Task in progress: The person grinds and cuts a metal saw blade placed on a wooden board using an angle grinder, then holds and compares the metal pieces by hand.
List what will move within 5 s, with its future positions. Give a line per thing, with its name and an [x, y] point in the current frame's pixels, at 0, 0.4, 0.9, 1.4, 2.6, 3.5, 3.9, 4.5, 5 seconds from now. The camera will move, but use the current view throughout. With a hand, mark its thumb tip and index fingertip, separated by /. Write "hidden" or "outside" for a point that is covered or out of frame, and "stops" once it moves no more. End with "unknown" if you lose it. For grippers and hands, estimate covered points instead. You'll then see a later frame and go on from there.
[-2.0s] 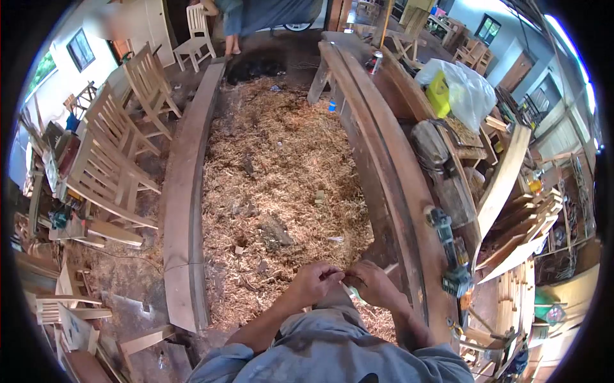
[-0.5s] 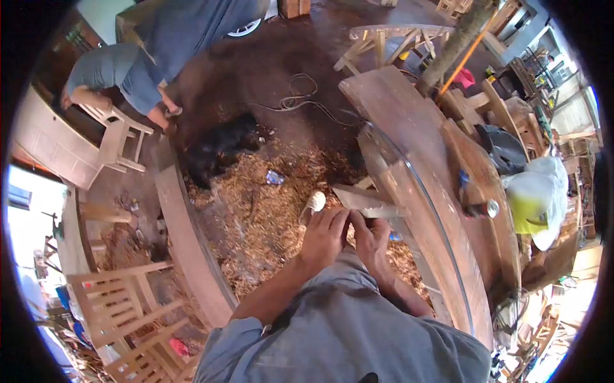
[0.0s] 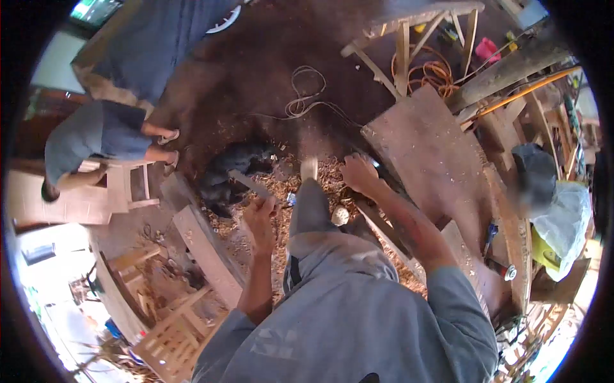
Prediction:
short saw blade piece: [251, 186] [265, 88] [271, 45] outside outside outside outside outside outside
long saw blade: [414, 211] [402, 190] [387, 142] [409, 108] [405, 102] [406, 101] [405, 106] [408, 110] [407, 114]
left hand: [271, 199]/[271, 199] [275, 100]/[276, 104] [283, 53]/[283, 56] outside outside outside outside outside outside
right hand: [344, 168]/[348, 161] [340, 134]/[353, 129] [338, 101]/[344, 105] [359, 67]/[362, 68] [360, 67]/[362, 67] [359, 68]/[363, 68] stops

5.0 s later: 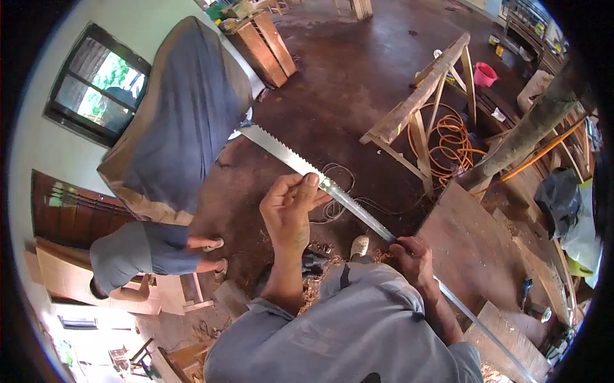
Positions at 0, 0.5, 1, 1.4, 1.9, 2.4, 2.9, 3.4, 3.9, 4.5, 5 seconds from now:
short saw blade piece: [280, 151] [280, 162] [281, 160] [288, 154] [289, 149] [282, 153] [277, 158] [272, 164] [275, 160] [280, 155] [290, 143]
long saw blade: [436, 281] [437, 282] [436, 279] [437, 276] [438, 273] [435, 273] [434, 275] [432, 277] [433, 278] [434, 273] [433, 263]
right hand: [393, 248]/[397, 243] [396, 250]/[398, 244] [393, 248]/[397, 242] [396, 244]/[400, 238] [396, 242]/[400, 237] [393, 244]/[398, 238] [395, 246]/[398, 240] [391, 249]/[396, 242] [393, 249]/[396, 243] [394, 244]/[399, 237] [396, 236]/[401, 228]

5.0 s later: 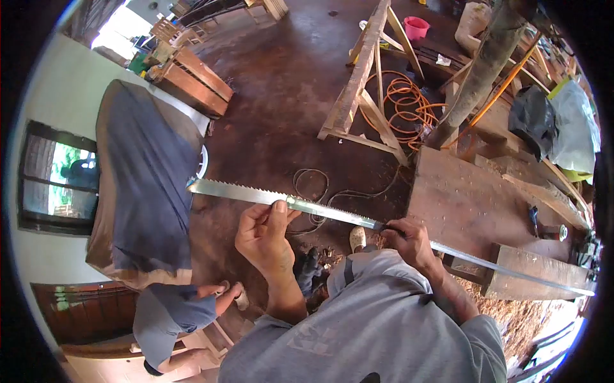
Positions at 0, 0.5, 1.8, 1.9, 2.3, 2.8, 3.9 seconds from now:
short saw blade piece: [240, 193] [246, 160] [414, 175] [457, 184] [556, 270] [574, 308] hidden
long saw blade: [434, 245] [426, 229] [491, 259] [506, 265] [506, 220] stops
left hand: [278, 205]/[272, 201] [270, 168]/[266, 170] [434, 201]/[430, 197] [468, 213]/[464, 208] [550, 286]/[549, 284] [566, 319]/[567, 317] unknown
right hand: [386, 233]/[389, 223] [383, 214]/[384, 208] [399, 228]/[406, 206] [423, 240]/[435, 220] [495, 320]/[502, 312] [522, 355]/[524, 352] unknown

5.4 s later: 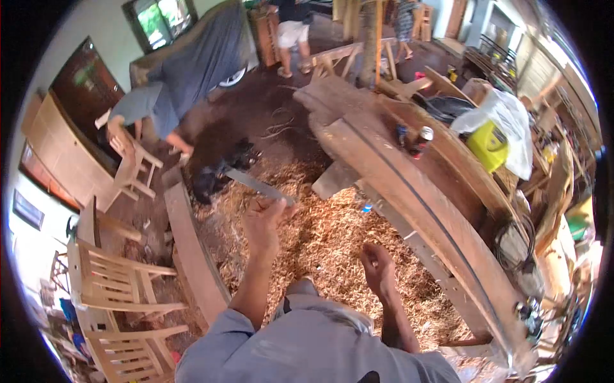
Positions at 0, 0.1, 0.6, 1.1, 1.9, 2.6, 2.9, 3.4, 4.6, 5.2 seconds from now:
short saw blade piece: [259, 187] [236, 177] [227, 116] [259, 83] [284, 81] [373, 113] [466, 167] [519, 363] [530, 366] [531, 367]
left hand: [281, 201]/[282, 199] [256, 187]/[257, 185] [239, 115]/[238, 117] [264, 82]/[264, 84] [276, 75]/[278, 78] [394, 102]/[396, 105] [462, 191]/[462, 191] [509, 375]/[509, 374] [531, 369]/[530, 369] [539, 358]/[537, 356]
right hand: [362, 255]/[365, 246] [344, 235]/[347, 226] [294, 139]/[296, 134] [307, 103]/[310, 102] [303, 93]/[313, 91] [329, 198]/[340, 209] [389, 265]/[394, 270] outside/[502, 381] [530, 370]/[528, 371] [533, 369]/[531, 369]

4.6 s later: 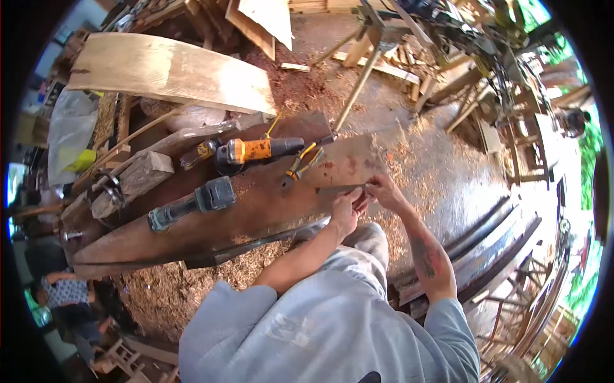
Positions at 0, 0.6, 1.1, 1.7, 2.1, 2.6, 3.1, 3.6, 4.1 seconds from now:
short saw blade piece: [342, 190] [363, 177] stops
orange and black angle grinder: [257, 150] [257, 150] [257, 150] [258, 144] [270, 126] [329, 132] [411, 138] [460, 144] [467, 139]
left hand: [357, 189]/[357, 188] [304, 192]/[297, 191] [294, 155]/[289, 149] [253, 148]/[259, 137] [269, 130]/[280, 119] [332, 143]/[343, 130] [408, 158]/[406, 156] [454, 178]/[438, 171] [456, 197]/[447, 166]
right hand: [366, 185]/[367, 188] [383, 168]/[385, 169] [411, 156]/[412, 161] [422, 211]/[421, 212] [448, 159]/[445, 156] [427, 121]/[408, 101] [431, 107]/[398, 126] [466, 141]/[448, 129] [478, 132]/[457, 122]

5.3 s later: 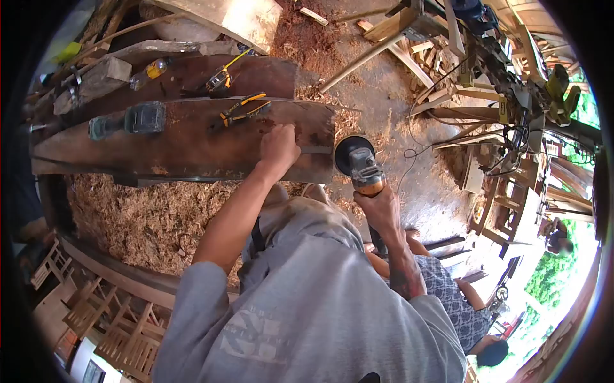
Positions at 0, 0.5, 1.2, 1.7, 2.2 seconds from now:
orange and black angle grinder: [370, 186] [368, 183] [368, 181] [378, 179] [382, 182]
left hand: [292, 146]/[293, 138] [295, 144]/[290, 134] [293, 144]/[290, 136] [293, 146]/[291, 134] [299, 157]/[301, 150]
right hand: [357, 194]/[373, 187] [358, 192]/[373, 184] [353, 188]/[372, 179] [365, 188]/[383, 178] [369, 191]/[383, 183]

